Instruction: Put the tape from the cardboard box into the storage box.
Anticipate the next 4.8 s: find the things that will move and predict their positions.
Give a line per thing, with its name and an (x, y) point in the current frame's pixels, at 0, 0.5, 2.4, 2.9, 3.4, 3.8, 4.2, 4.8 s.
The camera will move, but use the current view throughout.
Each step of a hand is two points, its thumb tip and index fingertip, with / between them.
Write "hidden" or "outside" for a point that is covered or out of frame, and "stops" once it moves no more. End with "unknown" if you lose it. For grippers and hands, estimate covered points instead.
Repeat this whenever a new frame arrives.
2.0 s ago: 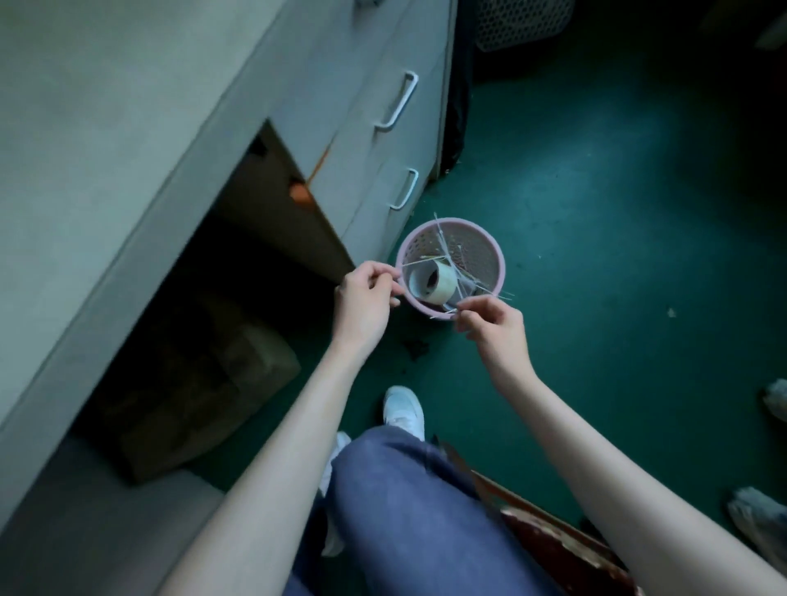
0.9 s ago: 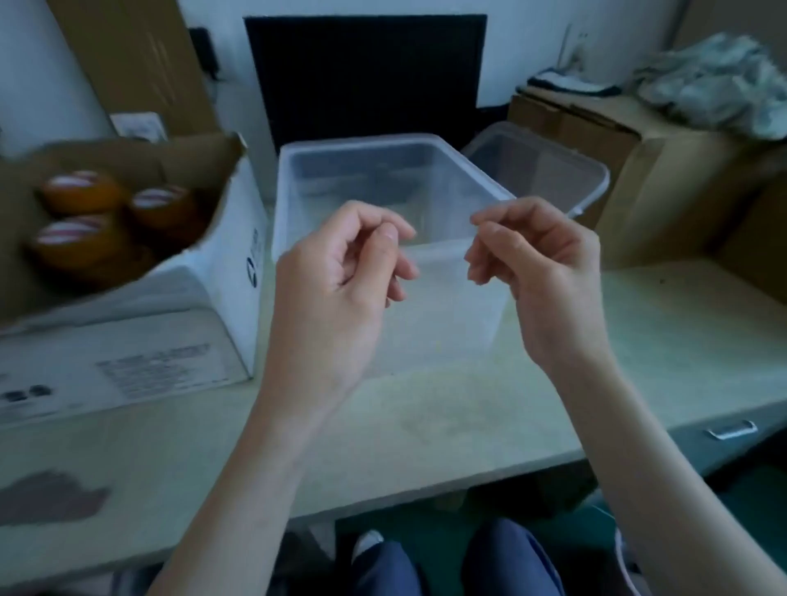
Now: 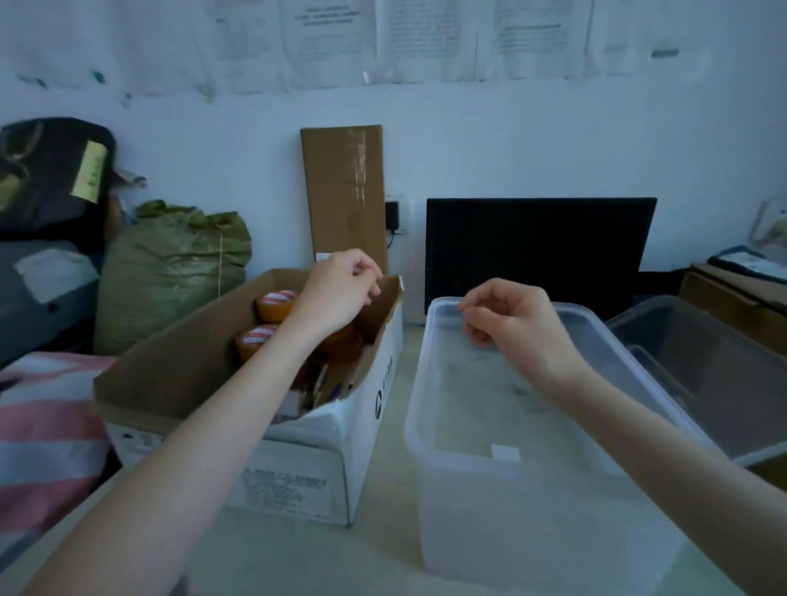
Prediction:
brown packing tape roll: (259, 343) (259, 343) (412, 293) (412, 296) (475, 288) (563, 312) (561, 303) (556, 308)
brown packing tape roll: (271, 369) (271, 369) hidden hidden (391, 243) (487, 319) (470, 371) (464, 402)
left hand: (367, 266)/(383, 275) (289, 286)/(291, 284) unknown
right hand: (470, 312)/(461, 313) (382, 282)/(372, 283) (419, 267)/(420, 264) (418, 271)/(421, 268) (486, 267)/(487, 268) (566, 291)/(580, 296) (575, 285)/(592, 285) (575, 290)/(590, 287)

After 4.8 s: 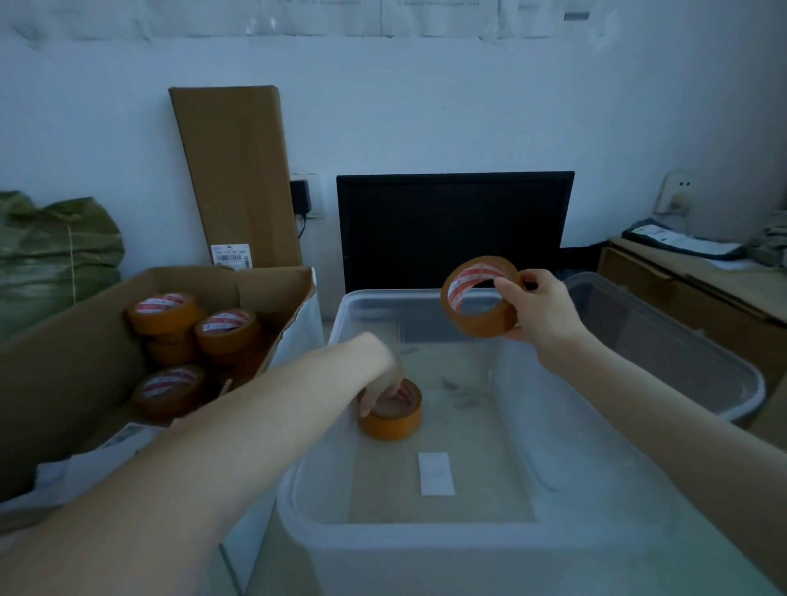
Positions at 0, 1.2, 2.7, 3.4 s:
brown packing tape roll: (482, 296) (389, 382) (366, 384) (366, 384)
brown packing tape roll: (229, 332) (229, 332) (227, 329) (223, 263)
left hand: (377, 384)/(381, 374) (374, 351)/(386, 348) (206, 340)/(217, 315) (179, 280)/(192, 269)
right hand: (500, 276)/(516, 271) (459, 321)/(458, 319) (249, 274)/(240, 278) (238, 243)/(267, 247)

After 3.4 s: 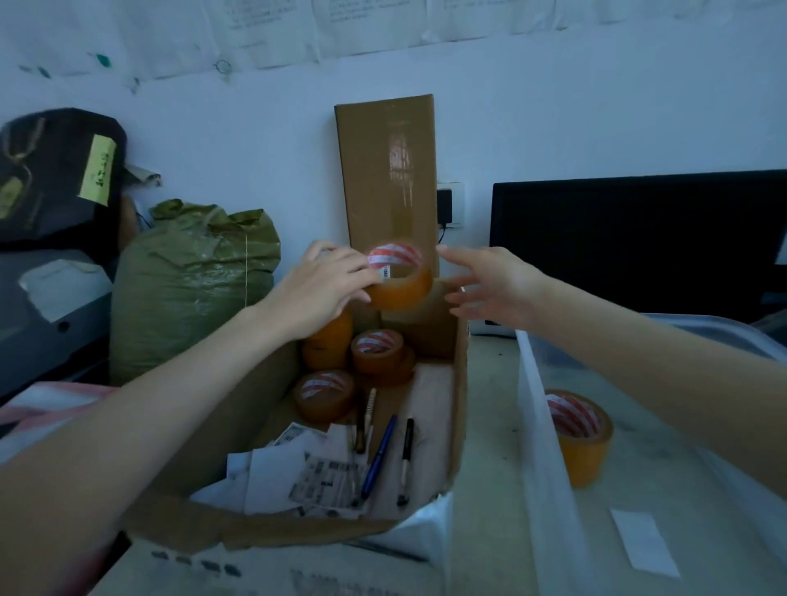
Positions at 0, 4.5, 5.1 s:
brown packing tape roll: (396, 275) (748, 315) (615, 362)
brown packing tape roll: (378, 350) (585, 426) (582, 419)
left hand: (364, 292)/(375, 281) (597, 496)/(636, 423) (485, 277)/(492, 280)
right hand: (433, 256)/(448, 261) (785, 301)/(778, 310) (631, 337)/(635, 344)

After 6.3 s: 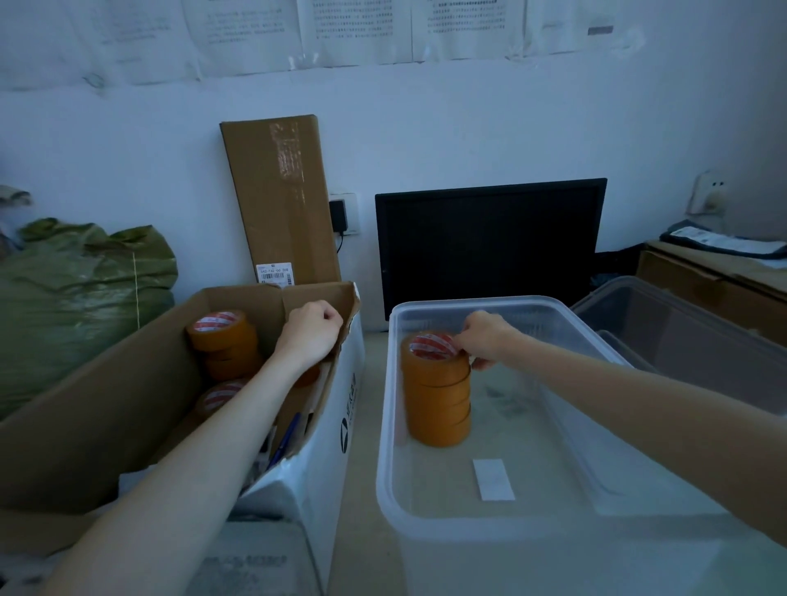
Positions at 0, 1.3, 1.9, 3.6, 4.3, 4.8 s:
brown packing tape roll: (219, 331) (223, 328) (291, 292) (344, 295) (519, 309) (518, 327)
brown packing tape roll: (223, 399) (223, 399) (223, 399) (250, 338) (446, 339) (442, 337)
left hand: (334, 312)/(345, 320) (218, 340)/(222, 332) (261, 317)/(279, 308) (253, 349)/(252, 344) (454, 340)/(459, 322) (453, 347)/(441, 331)
right hand: (454, 337)/(461, 338) (311, 310)/(303, 296) (310, 270)/(312, 284) (372, 291)/(370, 294) (538, 304)/(540, 304) (540, 320)/(543, 318)

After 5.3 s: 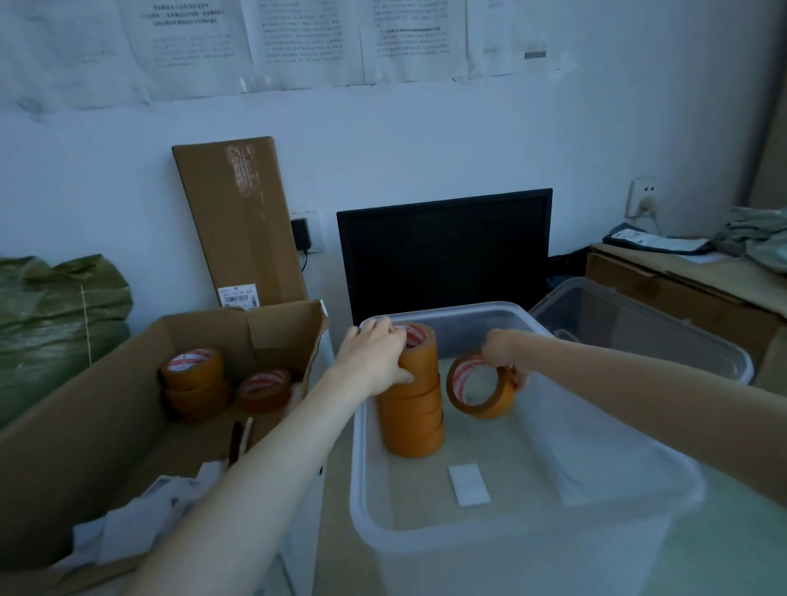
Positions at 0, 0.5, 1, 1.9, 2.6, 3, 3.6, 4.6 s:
brown packing tape roll: (481, 385) (474, 414) (477, 429) stops
brown packing tape roll: (409, 351) (409, 351) (434, 334) (477, 382) (474, 401) stops
left hand: (413, 374)/(402, 340) (411, 373)/(402, 343) (432, 361)/(434, 333) (402, 329)/(405, 323) (406, 333)/(412, 334) (406, 333)/(411, 332) (295, 278)/(306, 282) (190, 391)/(194, 364)
right hand: (491, 363)/(493, 355) (480, 384)/(476, 363) (453, 322)/(455, 323) (495, 390)/(494, 391) (489, 428)/(469, 400) (499, 417)/(480, 395) (402, 308)/(395, 311) (290, 334)/(281, 338)

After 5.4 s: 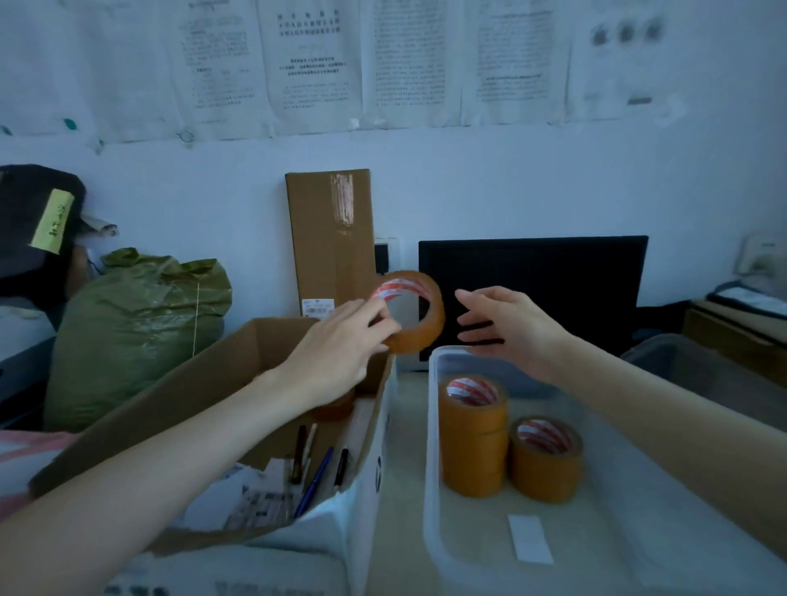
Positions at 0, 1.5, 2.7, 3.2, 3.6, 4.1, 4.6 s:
brown packing tape roll: (407, 312) (438, 337) (554, 396) (548, 424) stops
brown packing tape roll: (334, 407) (333, 374) (482, 378) (481, 382) (480, 383) (480, 384) (484, 377)
left hand: (383, 346)/(399, 329) (337, 370)/(336, 359) (473, 382)/(479, 361) (474, 387)/(474, 368) (472, 388)/(474, 369) (474, 387)/(475, 370) (478, 382)/(481, 365)
right hand: (456, 296)/(457, 301) (457, 322)/(457, 328) (571, 380)/(560, 382) (567, 410)/(570, 396) (555, 452)/(556, 397) (557, 451)/(563, 412) (558, 360)/(559, 356)

